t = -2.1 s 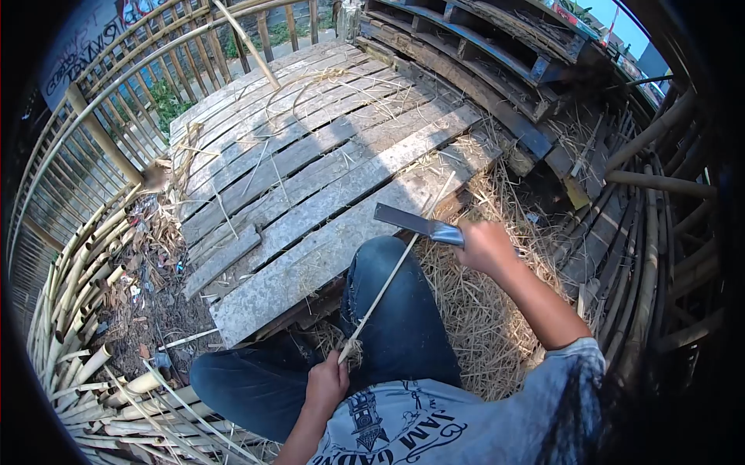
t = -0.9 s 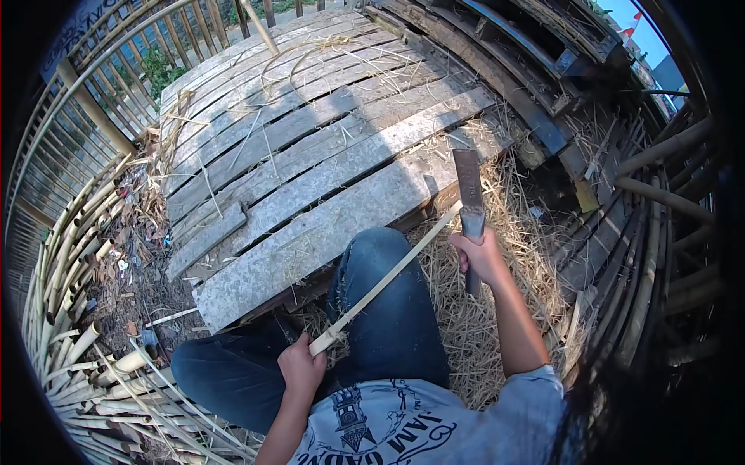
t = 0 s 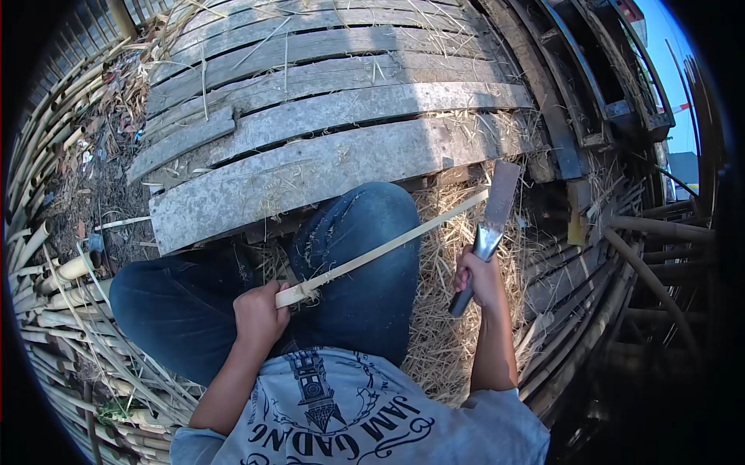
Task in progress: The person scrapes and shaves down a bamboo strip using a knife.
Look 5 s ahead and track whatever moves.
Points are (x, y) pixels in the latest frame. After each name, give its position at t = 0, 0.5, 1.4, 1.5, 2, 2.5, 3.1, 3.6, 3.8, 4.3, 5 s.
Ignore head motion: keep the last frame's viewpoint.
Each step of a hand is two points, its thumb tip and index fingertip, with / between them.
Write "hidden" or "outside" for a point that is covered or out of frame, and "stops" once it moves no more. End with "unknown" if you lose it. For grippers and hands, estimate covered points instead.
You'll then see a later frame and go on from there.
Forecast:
broad knife with metal handle: (491, 229) (492, 236) (392, 301) (395, 305) (461, 287) (491, 208) (484, 213) (438, 238) (482, 214) (428, 240) (408, 268)
thin bamboo strip: (384, 249) (361, 215) (333, 189) (332, 193) (386, 216) (383, 233) (385, 233) (388, 231) (388, 232) (385, 232) (379, 235)
left hand: (286, 287)/(277, 298) (269, 299)/(271, 297) (271, 291)/(271, 296) (270, 291)/(270, 297) (274, 295)/(268, 301) (280, 291)/(272, 298) (282, 292)/(275, 297) (284, 294)/(276, 297) stops
right hand: (458, 258)/(465, 263) (457, 263)/(461, 271) (391, 326)/(398, 315) (396, 330)/(401, 320) (434, 301)/(439, 311) (474, 230)/(470, 237) (478, 229)/(465, 244) (431, 257)/(426, 263) (474, 231)/(458, 248) (418, 259)/(413, 270) (392, 294)/(395, 297)

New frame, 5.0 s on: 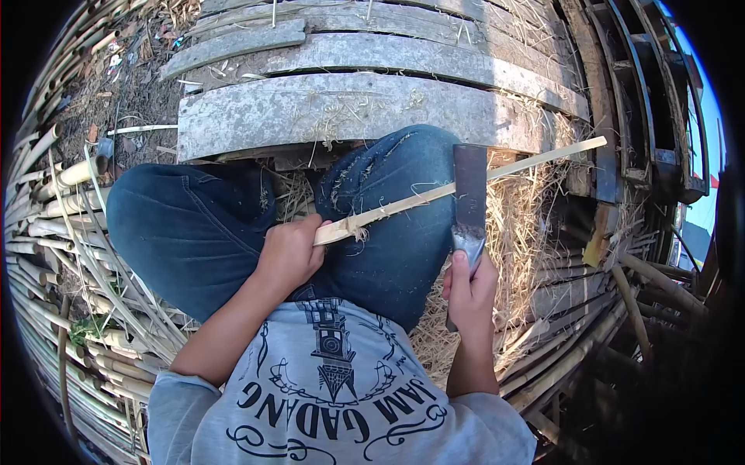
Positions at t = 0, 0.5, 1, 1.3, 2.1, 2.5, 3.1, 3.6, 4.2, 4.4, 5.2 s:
broad knife with metal handle: (469, 232) (419, 251) (403, 260) (414, 258) (418, 253) (408, 262) (412, 250) (414, 246) (555, 197) (533, 211) (562, 214)
thin bamboo strip: (442, 191) (440, 198) (433, 209) (439, 205) (438, 194) (432, 197) (430, 198) (430, 193) (442, 186) (446, 185) (446, 191)
left hand: (323, 234)/(315, 233) (330, 233)/(318, 236) (334, 229)/(317, 233) (341, 219)/(322, 227) (338, 214)/(318, 221) (337, 215)/(319, 218) (332, 217)/(314, 222) (327, 213)/(309, 218) (348, 223)/(296, 186) (344, 232)/(298, 185) (331, 204)/(297, 202)
right hand: (447, 255)/(446, 259) (414, 274)/(413, 281) (401, 282)/(395, 292) (409, 282)/(402, 291) (413, 274)/(402, 287) (411, 283)/(394, 301) (404, 272)/(398, 286) (405, 270)/(396, 289) (541, 220)/(543, 211) (525, 229)/(523, 221) (559, 225)/(542, 225)

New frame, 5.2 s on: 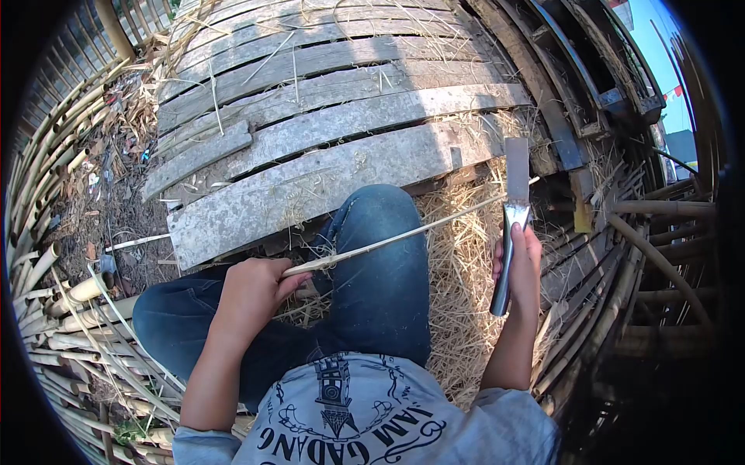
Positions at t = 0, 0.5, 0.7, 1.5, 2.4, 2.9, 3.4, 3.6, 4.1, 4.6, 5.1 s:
broad knife with metal handle: (516, 212) (436, 235) (512, 209) (509, 213) (506, 223) (525, 219) (516, 218) (497, 226) (526, 217) (488, 234) (505, 231)
thin bamboo strip: (399, 237) (405, 234) (404, 234) (406, 230) (401, 231) (412, 229) stops
left hand: (310, 280)/(285, 285) (315, 275)/(285, 275) (313, 274)/(285, 276) (321, 271)/(292, 276) (319, 273)/(290, 275) (323, 273)/(296, 273) (322, 272)/(293, 274) (319, 272)/(290, 274) (321, 271)/(295, 269) stops
right hand: (516, 223)/(502, 228) (436, 254)/(430, 264) (511, 218)/(500, 233) (505, 220)/(497, 236) (497, 231)/(491, 245) (523, 229)/(513, 245) (516, 226)/(508, 242) (497, 234)/(493, 251) (525, 225)/(515, 242) (483, 244)/(475, 256) (501, 242)/(493, 253)

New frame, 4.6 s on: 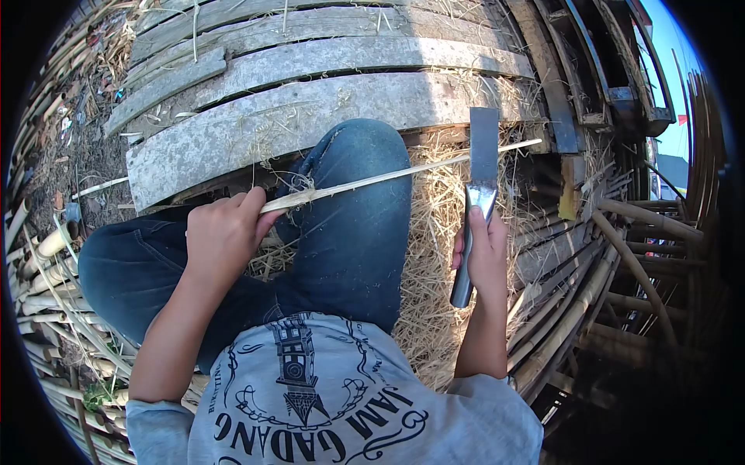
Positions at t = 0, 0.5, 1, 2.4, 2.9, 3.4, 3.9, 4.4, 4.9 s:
broad knife with metal handle: (482, 194) (500, 196) (490, 199) (492, 193) (484, 198) (478, 198) (473, 196) (460, 203) (458, 200)
right hand: (475, 204)/(464, 218) (494, 206)/(483, 218) (484, 208)/(472, 222) (486, 200)/(476, 216) (477, 209)/(466, 218) (470, 211)/(462, 217) (462, 213)/(454, 208) (455, 218)/(448, 215) (444, 224)/(440, 215)

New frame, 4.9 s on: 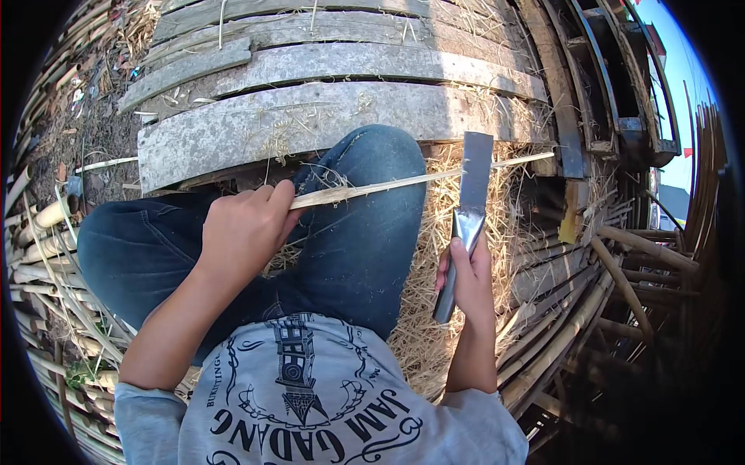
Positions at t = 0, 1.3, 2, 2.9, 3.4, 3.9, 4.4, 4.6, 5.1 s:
broad knife with metal handle: (470, 215) (427, 229) (462, 217) (460, 198) (429, 204) (416, 225) (400, 237) (368, 251) (373, 248)
thin bamboo strip: (410, 181) (401, 183) (399, 177) (402, 178) (399, 181) (394, 181) (398, 182) (400, 181) (392, 186)
left hand: (292, 209)/(277, 203) (296, 213)/(280, 209) (307, 221)/(287, 220) (303, 215)/(282, 216) (308, 218)/(286, 218) (306, 222)/(289, 221) (304, 229)/(291, 223) (298, 228)/(289, 222) (290, 230)/(282, 224)
right hand: (454, 237)/(450, 228) (417, 254)/(417, 245) (447, 241)/(453, 225) (446, 226)/(447, 216) (417, 236)/(420, 224) (395, 253)/(396, 242) (379, 270)/(375, 264) (359, 287)/(354, 271) (366, 281)/(364, 268)

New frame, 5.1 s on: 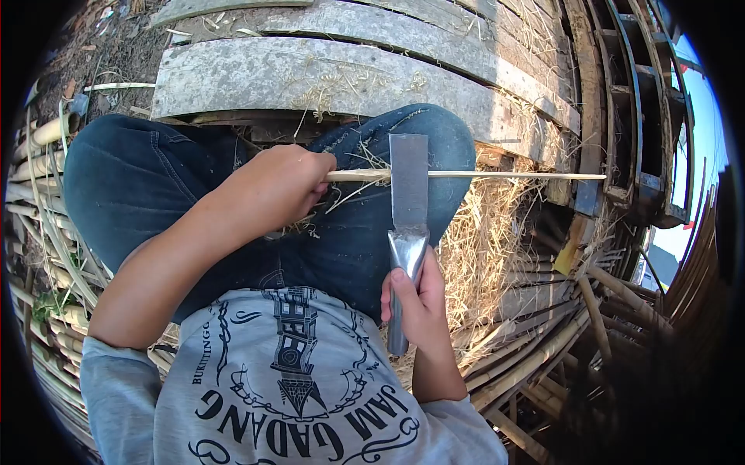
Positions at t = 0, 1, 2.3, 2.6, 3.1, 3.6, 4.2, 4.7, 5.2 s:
broad knife with metal handle: (409, 234) (401, 204) (383, 101) (379, 108) (403, 99) (397, 99) (397, 101) (380, 102) (360, 107)
thin bamboo strip: (445, 174) (440, 90) (316, 68) (315, 69) (307, 67) (308, 68) (300, 70) (300, 69) (294, 71)
left hand: (320, 193)/(314, 185) (291, 166)/(268, 155) (193, 100)/(179, 96) (193, 101)/(178, 98) (190, 101)/(167, 104) (190, 101)/(169, 103) (188, 107)/(172, 106) stops
right hand: (395, 267)/(392, 252) (378, 250)/(381, 232) (366, 117)/(374, 112) (362, 127)/(368, 120) (379, 116)/(378, 113) (383, 121)/(384, 121) (365, 123)/(372, 118) (349, 138)/(360, 129) (345, 139)/(351, 133)

